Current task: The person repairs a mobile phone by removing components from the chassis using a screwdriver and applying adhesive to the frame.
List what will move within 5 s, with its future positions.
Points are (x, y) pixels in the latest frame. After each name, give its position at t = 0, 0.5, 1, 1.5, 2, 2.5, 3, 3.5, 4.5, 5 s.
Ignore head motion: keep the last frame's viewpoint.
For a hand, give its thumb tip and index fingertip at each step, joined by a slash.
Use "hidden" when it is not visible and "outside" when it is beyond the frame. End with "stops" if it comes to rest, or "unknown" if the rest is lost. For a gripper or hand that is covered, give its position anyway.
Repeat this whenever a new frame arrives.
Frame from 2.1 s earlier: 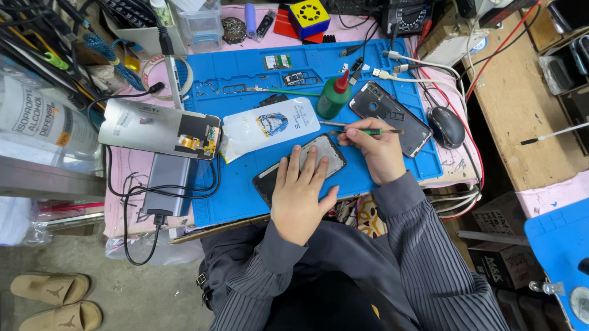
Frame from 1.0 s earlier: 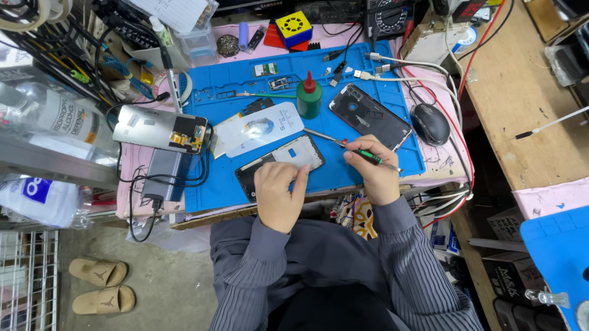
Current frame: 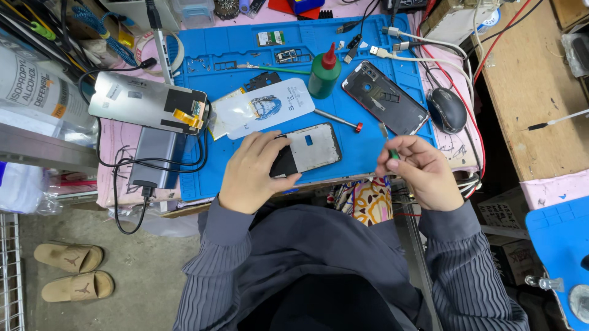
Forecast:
black and silver phone chassis: (296, 154) (302, 151) (303, 128) (290, 134) (287, 129) (287, 131) (293, 133) (296, 131) (294, 139) (287, 145)
green-handled scraper knife: (391, 150) (371, 148) (352, 140) (334, 153) hidden hidden hidden hidden (332, 145) (351, 166)
left hand: (295, 177)/(286, 140) (284, 172)/(297, 136) (273, 158)/(274, 142) (294, 190)/(284, 169) (289, 182)/(283, 163) (291, 171)/(284, 154) (295, 187)/(286, 155) (290, 186)/(291, 159) (289, 172)/(272, 147) (256, 165)/(225, 140)
right hand: (389, 162)/(385, 140) (356, 154)/(356, 131) (336, 136)/(337, 149) (329, 156)/(330, 141) (325, 174)/(303, 166) (323, 178)/(303, 173) (317, 181)/(296, 173) (318, 186)/(298, 173) (319, 149)/(324, 148) (337, 175)/(333, 163)

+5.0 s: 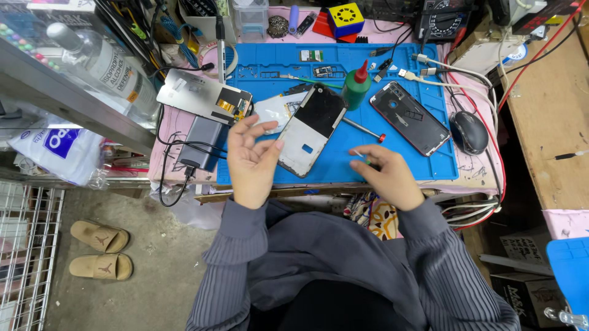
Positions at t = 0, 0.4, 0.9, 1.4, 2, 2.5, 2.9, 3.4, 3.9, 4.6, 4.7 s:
black and silver phone chassis: (311, 129) (322, 152) (325, 140) (323, 144) (299, 123) (305, 132) (334, 127) (334, 139) (322, 146) stops
green-handled scraper knife: (368, 160) (394, 149) (366, 130) (375, 134) (385, 118) (356, 144) (381, 149) (386, 184) hidden hidden hidden
left hand: (280, 144)/(256, 117) (293, 137)/(287, 103) (317, 163)/(316, 138) (328, 171)/(325, 144) (290, 141)/(304, 106) (299, 141)/(306, 115) (340, 156)/(332, 117) (339, 166)/(339, 132) (338, 177)/(342, 142) (336, 169)/(341, 142) (335, 168)/(340, 141)
right hand: (354, 167)/(351, 155) (390, 153)/(398, 144) (371, 137)/(365, 125) (362, 139)/(364, 131) (362, 120)/(347, 116) (334, 144)/(325, 117) (369, 148)/(360, 137) (380, 173)/(366, 151) (376, 136)/(366, 123) (369, 135)/(359, 126) (370, 133)/(359, 126)

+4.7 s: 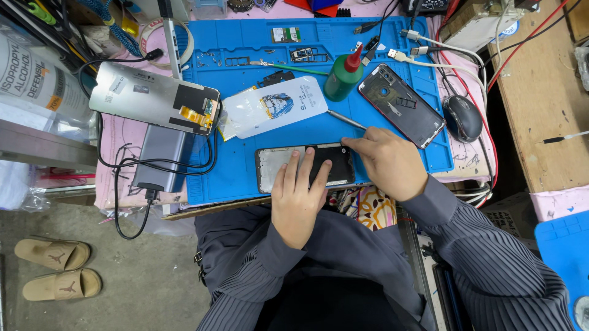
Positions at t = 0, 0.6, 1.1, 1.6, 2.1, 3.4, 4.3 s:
right hand: (358, 149)/(345, 141) (348, 153)/(329, 142) (358, 149)/(339, 139) (335, 153)/(318, 142) (356, 148)/(335, 138) (336, 154)/(315, 140) (327, 152)/(307, 141)

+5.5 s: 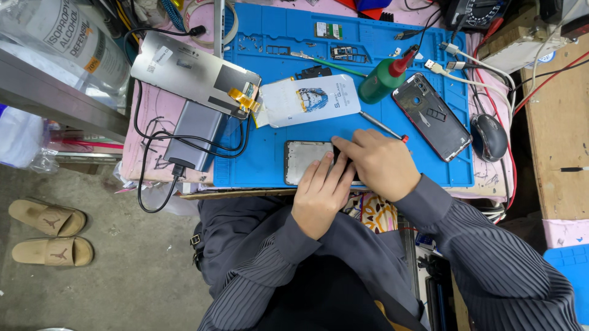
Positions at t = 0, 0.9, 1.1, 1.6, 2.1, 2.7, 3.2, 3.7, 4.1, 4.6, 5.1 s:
black and silver phone chassis: (329, 161) (326, 160) (314, 158) (309, 158) (309, 158) (313, 158) (313, 158) (310, 156) (323, 155) (333, 165) (337, 162)
left hand: (343, 183)/(350, 163) (345, 186)/(351, 162) (346, 185)/(349, 167) (347, 185)/(348, 171) (344, 186)/(348, 170) (343, 184)/(348, 171) (343, 185)/(346, 172) (344, 189)/(346, 172) (344, 189)/(350, 162) (313, 152)/(311, 139) (306, 132)/(300, 131)
right hand: (351, 155)/(334, 138) (349, 152)/(331, 139) (338, 154)/(320, 137) (326, 154)/(309, 138) (331, 155)/(308, 137) (337, 153)/(317, 139) (335, 152)/(315, 138) (333, 153)/(313, 137) (336, 133)/(321, 117) (378, 155)/(369, 136) (378, 156)/(371, 141)

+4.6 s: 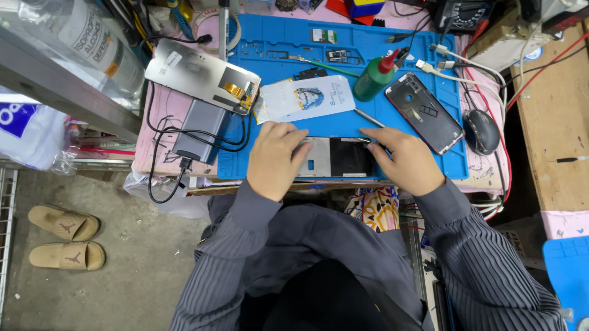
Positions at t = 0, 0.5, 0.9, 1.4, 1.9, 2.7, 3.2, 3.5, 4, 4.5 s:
left hand: (308, 146)/(306, 133) (302, 128)/(296, 127) (306, 131)/(300, 102) (353, 189)/(348, 163) (348, 180)/(345, 164) (344, 175)/(344, 163) stops
right hand: (370, 147)/(361, 130) (372, 149)/(365, 135) (376, 141)/(368, 131) (372, 140)/(361, 132) (369, 143)/(354, 130) (377, 142)/(361, 131) (377, 143)/(363, 133) (378, 142)/(364, 132) (355, 145)/(341, 133) (348, 149)/(336, 132)

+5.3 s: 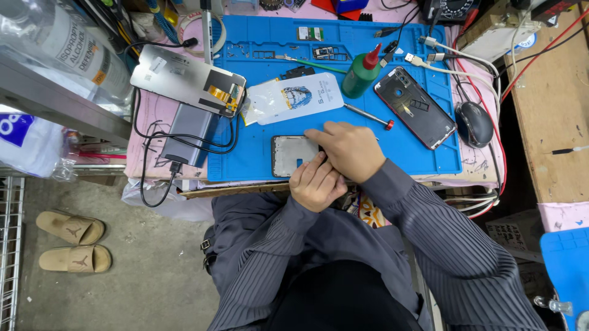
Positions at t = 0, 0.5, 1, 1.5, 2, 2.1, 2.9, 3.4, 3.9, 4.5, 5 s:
black and silver phone chassis: (306, 154) (299, 155) (313, 156) (329, 152) (318, 154) stops
green-handled scraper knife: hidden hidden (363, 152) (367, 139) (364, 139) (363, 139) (362, 137) (362, 137) (363, 137) hidden hidden
left hand: (339, 173)/(337, 166) (336, 174)/(336, 168) (347, 176)/(347, 150) (330, 147)/(318, 120) (358, 178)/(354, 154) stops
right hand: (324, 148)/(310, 133) (318, 145)/(302, 133) (369, 154)/(359, 144) (374, 146)/(365, 133) (372, 142)/(362, 134) (371, 143)/(362, 134) (367, 136)/(361, 133) (368, 137)/(363, 134) (369, 138)/(360, 133) (378, 140)/(362, 131) (367, 139)/(359, 131)

